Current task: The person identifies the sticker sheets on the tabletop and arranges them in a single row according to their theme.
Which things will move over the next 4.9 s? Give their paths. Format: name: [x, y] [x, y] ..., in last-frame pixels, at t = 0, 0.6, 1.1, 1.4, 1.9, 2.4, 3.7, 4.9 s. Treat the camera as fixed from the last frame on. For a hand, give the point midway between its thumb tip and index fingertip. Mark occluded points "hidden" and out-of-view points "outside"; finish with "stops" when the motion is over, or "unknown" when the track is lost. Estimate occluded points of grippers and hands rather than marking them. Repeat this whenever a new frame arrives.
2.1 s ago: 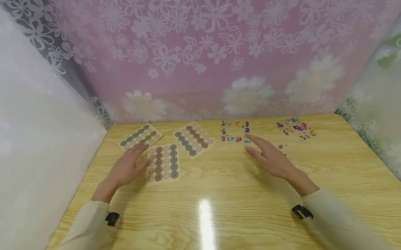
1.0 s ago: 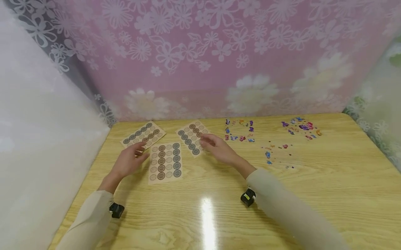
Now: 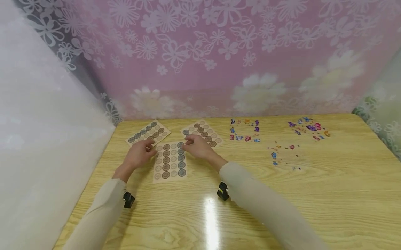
right hand: [188, 142] [186, 143] [185, 148] [185, 145] [185, 145] [183, 148] [186, 150] [187, 150]

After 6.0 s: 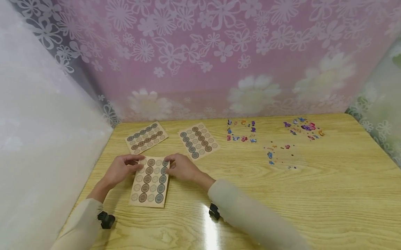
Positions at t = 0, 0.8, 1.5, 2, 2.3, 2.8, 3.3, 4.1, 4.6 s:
brown sheet of round stickers: [151, 181] [137, 185] [133, 185] [135, 184] [140, 170] stops
left hand: [149, 162] [140, 168] [138, 168] [138, 168] [139, 167] [148, 153] [167, 145] [182, 137] [182, 133]
right hand: [169, 165] [159, 173] [157, 172] [158, 173] [158, 171] [173, 155] [195, 140] [204, 129] [202, 126]

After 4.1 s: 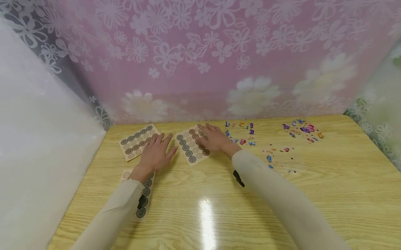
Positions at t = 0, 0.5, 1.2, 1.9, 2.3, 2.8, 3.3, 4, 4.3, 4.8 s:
brown sheet of round stickers: [194, 145] [194, 145] [195, 144] [195, 145] [195, 145] [196, 146] [196, 149] [194, 165] [186, 181] [175, 191]
left hand: [179, 140] [179, 135] [182, 135] [182, 136] [183, 135] [185, 136] [186, 136] [186, 147] [180, 159] [171, 167]
right hand: [202, 131] [199, 128] [199, 127] [199, 129] [200, 129] [201, 131] [204, 130] [207, 145] [200, 158] [191, 168]

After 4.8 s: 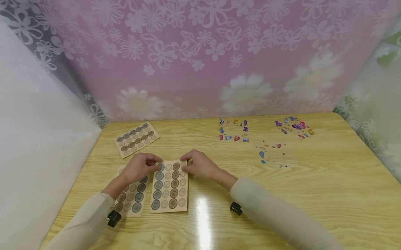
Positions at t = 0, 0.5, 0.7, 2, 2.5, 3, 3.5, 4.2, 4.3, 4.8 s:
left hand: [166, 164] [165, 167] [164, 167] [164, 168] [164, 169] [165, 171] [165, 172] [155, 157] [152, 153] [142, 138]
right hand: [185, 164] [183, 168] [183, 169] [184, 169] [185, 171] [185, 169] [185, 168] [181, 158] [179, 155] [173, 140]

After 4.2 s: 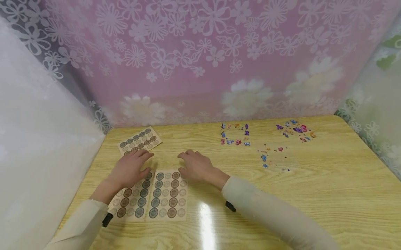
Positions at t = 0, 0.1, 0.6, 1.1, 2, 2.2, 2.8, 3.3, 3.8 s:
brown sheet of round stickers: [140, 142] [140, 142] [140, 142] [140, 142] [144, 142] [147, 145] [146, 147] [147, 146] [155, 139]
left hand: [157, 161] [154, 157] [145, 142] [145, 137] [155, 129] [154, 129] [152, 133] [151, 133] [155, 130]
right hand: [183, 162] [181, 159] [175, 144] [173, 139] [168, 139] [168, 138] [166, 138] [166, 137] [175, 131]

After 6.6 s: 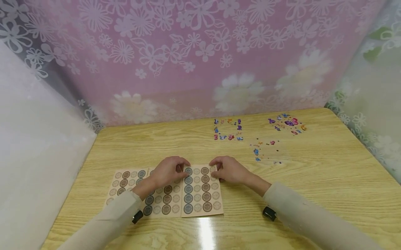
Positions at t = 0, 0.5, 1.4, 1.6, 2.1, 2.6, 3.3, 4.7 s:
left hand: [194, 170] [194, 170] [194, 171] [194, 170] [194, 172] [195, 173] [191, 152] [207, 125]
right hand: [214, 170] [214, 169] [215, 170] [215, 171] [215, 175] [215, 175] [227, 157] [249, 122]

